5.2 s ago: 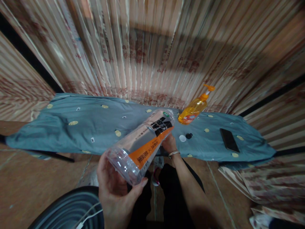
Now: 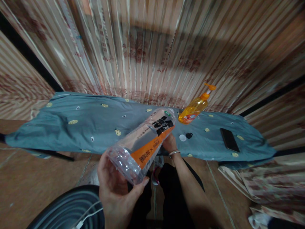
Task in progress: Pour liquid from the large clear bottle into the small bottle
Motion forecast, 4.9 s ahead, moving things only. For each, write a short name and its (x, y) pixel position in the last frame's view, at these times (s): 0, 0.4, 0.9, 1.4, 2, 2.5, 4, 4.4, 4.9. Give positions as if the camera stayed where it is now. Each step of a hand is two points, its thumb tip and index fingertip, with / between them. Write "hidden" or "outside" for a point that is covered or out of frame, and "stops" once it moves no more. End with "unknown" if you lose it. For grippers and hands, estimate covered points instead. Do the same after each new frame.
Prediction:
left hand: (145, 172)/(110, 149) (145, 171)/(110, 148) (145, 171)/(110, 148) (142, 173)/(107, 149) (142, 171)/(108, 147) (142, 171)/(108, 148) (141, 173)/(107, 148) (139, 171)/(104, 148) (140, 170)/(104, 148)
right hand: (160, 137)/(161, 131) (159, 137)/(162, 130) (158, 136)/(161, 130) (158, 138)/(162, 131) (163, 135)/(174, 120) unknown

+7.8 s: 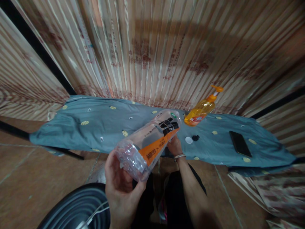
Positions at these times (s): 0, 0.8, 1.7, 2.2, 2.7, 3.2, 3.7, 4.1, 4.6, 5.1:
large clear bottle with orange and silver label: (148, 143) (148, 143) (148, 143) (146, 145) (166, 127) (135, 136) (133, 133) (123, 129) (115, 127) (112, 126)
small clear bottle with pink label: hidden hidden hidden hidden hidden (170, 127) (171, 129) (172, 128) (178, 119) (177, 120)
left hand: (146, 170)/(117, 149) (146, 170)/(117, 150) (146, 171)/(117, 150) (145, 172)/(113, 151) (169, 144)/(156, 127) (148, 139)/(141, 140) (124, 133)/(135, 132) (110, 133)/(125, 126) (103, 132)/(121, 123) (101, 133)/(121, 124)
right hand: (164, 138)/(168, 132) (164, 138)/(168, 131) (164, 139)/(168, 131) (165, 139)/(167, 132) (162, 135)/(166, 128) (163, 136)/(168, 131) (164, 139)/(172, 132) (163, 135)/(175, 127) (171, 121)/(178, 119) (157, 142)/(161, 136)

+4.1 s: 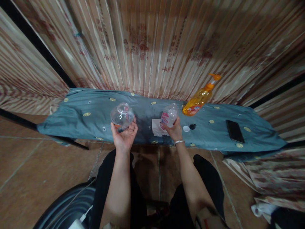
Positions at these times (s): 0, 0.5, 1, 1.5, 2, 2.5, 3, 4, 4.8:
large clear bottle with orange and silver label: (122, 118) (115, 116) (112, 116) (110, 116) (110, 116) (110, 116) (111, 116) (125, 114) (127, 115)
small clear bottle with pink label: (169, 117) (176, 108) (174, 110) (174, 110) (174, 110) (174, 110) (174, 110) (174, 109) (162, 117)
white paper tissue: (159, 128) (159, 128) (161, 126) (159, 129) (159, 132) (151, 130) (151, 136) (151, 126) (151, 126)
left hand: (110, 122)/(125, 116) (105, 121)/(120, 113) (103, 122)/(121, 115) (101, 123)/(120, 116) (102, 125)/(122, 120) (104, 131)/(127, 126) (106, 127)/(122, 120) (114, 122)/(122, 117) (116, 121)/(123, 118)
right hand: (161, 125)/(173, 116) (169, 111)/(176, 109) (156, 131)/(160, 126) (160, 134)/(158, 133) (164, 129)/(165, 130) (154, 134)/(153, 127) (158, 138)/(153, 137) (166, 112)/(181, 106) (156, 122)/(163, 119)

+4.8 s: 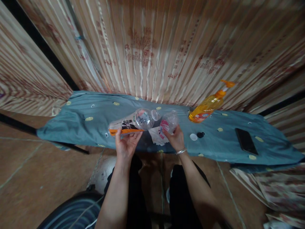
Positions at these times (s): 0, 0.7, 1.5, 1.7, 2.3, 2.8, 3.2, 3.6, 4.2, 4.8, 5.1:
large clear bottle with orange and silver label: (133, 123) (140, 114) (137, 110) (135, 108) (133, 107) (135, 107) (132, 107) stops
left hand: (121, 128)/(128, 125) (129, 115)/(132, 116) (131, 111)/(131, 113) (131, 111)/(131, 113) (131, 110)/(130, 113) (134, 110)/(131, 113) (132, 111)/(129, 112) stops

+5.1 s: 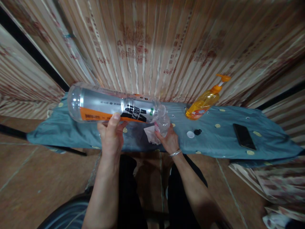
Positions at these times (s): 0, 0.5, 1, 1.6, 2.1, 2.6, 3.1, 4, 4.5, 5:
left hand: (119, 113)/(117, 114) (120, 113)/(118, 115) (119, 113)/(116, 115) (121, 112)/(116, 115) (122, 112)/(116, 114) (122, 113)/(116, 114) (123, 112)/(119, 114) (123, 113)/(120, 115) (124, 112)/(121, 118) (126, 112)/(121, 116)

